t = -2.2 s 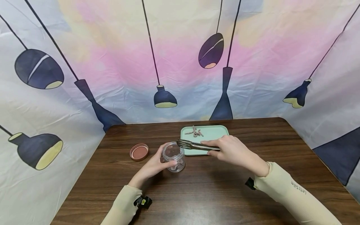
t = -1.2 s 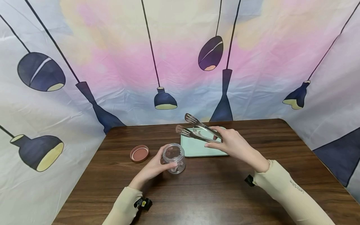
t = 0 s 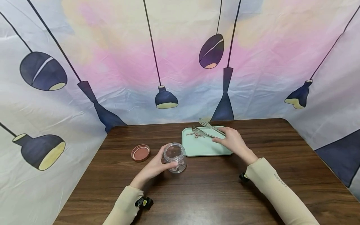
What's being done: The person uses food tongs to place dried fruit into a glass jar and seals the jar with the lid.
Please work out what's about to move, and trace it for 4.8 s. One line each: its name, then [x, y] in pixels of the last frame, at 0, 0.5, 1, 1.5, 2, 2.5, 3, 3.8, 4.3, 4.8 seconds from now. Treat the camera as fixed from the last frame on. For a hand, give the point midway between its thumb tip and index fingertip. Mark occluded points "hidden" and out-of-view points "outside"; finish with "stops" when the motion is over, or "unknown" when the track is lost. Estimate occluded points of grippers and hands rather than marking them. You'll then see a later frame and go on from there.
metal food tongs: [212, 131] [212, 134] [213, 135] [213, 133] [212, 130] [204, 133] [194, 142] [191, 147] [194, 142] [198, 134]
dried fruit strip: [200, 134] [199, 133] [199, 133] [199, 132] [195, 127] [182, 130] [173, 141] [175, 167] hidden hidden
right hand: [211, 134] [210, 138] [211, 138] [212, 136] [212, 134] [204, 137] [196, 143] [192, 149] [194, 144] [199, 137]

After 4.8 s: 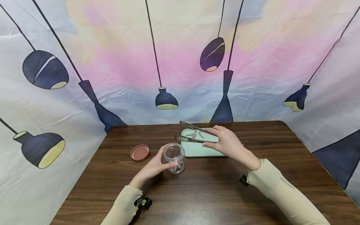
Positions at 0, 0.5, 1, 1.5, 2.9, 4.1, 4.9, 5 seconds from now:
metal food tongs: [198, 134] [204, 131] [208, 130] [211, 133] [211, 136] [212, 138] [214, 134] [211, 134]
dried fruit strip: [200, 134] hidden hidden hidden hidden [198, 133] [196, 128] [193, 128]
right hand: [199, 138] [204, 134] [208, 133] [210, 135] [213, 140] [212, 141] [212, 136] [210, 136]

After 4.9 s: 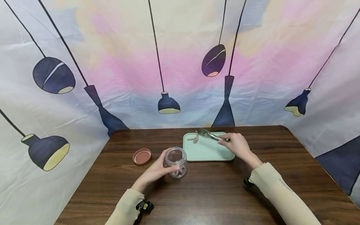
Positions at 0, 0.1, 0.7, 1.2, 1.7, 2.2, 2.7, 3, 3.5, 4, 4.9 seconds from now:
metal food tongs: [215, 137] [213, 137] [198, 143] [193, 150] [192, 154] [192, 155] [193, 153] [193, 152] [194, 148] [198, 138] [207, 133]
dried fruit strip: [198, 132] [195, 132] [171, 138] [170, 148] [170, 154] [171, 155] [177, 164] hidden hidden hidden hidden
right hand: [213, 140] [211, 140] [199, 146] [193, 153] [191, 156] [192, 157] [193, 156] [193, 154] [193, 150] [197, 142] [206, 136]

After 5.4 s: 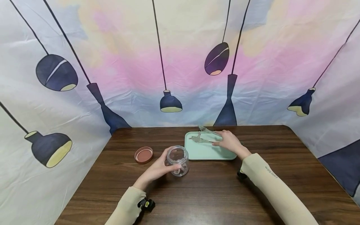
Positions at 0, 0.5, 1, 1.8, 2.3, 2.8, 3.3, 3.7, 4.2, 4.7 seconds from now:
metal food tongs: [210, 136] [210, 137] [211, 139] [210, 139] [210, 139] [211, 135] [212, 130] [209, 135] [206, 142] [203, 148]
dried fruit strip: [198, 137] [198, 137] [198, 135] [196, 134] [197, 133] [196, 129] [192, 127] [185, 133] [180, 143] [179, 149]
right hand: [210, 138] [210, 139] [210, 141] [210, 142] [209, 142] [211, 139] [214, 135] [212, 140] [209, 146] [205, 150]

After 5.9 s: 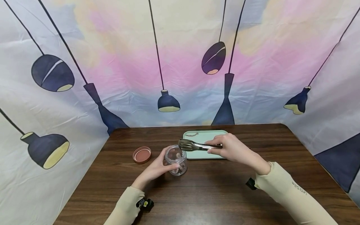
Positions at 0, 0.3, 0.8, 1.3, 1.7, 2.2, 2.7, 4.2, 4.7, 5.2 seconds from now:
metal food tongs: [201, 146] [201, 145] [204, 136] [209, 127] [209, 124] [208, 127] [207, 131] [204, 138] [205, 140] [205, 141]
dried fruit strip: [178, 154] [178, 168] hidden hidden hidden hidden hidden hidden hidden hidden
right hand: [202, 149] [203, 147] [207, 139] [210, 131] [210, 128] [206, 130] [205, 134] [203, 140] [204, 142] [205, 144]

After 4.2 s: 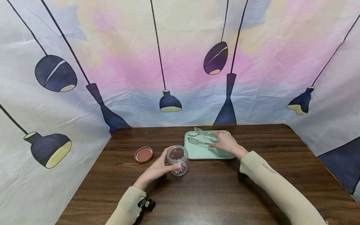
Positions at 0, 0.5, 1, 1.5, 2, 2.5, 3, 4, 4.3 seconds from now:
metal food tongs: [206, 138] [207, 140] [207, 141] [208, 142] [208, 140] [206, 139] [203, 141] [199, 142] [199, 143]
right hand: [205, 140] [206, 142] [206, 145] [206, 145] [207, 144] [205, 143] [203, 144] [200, 147] [199, 148]

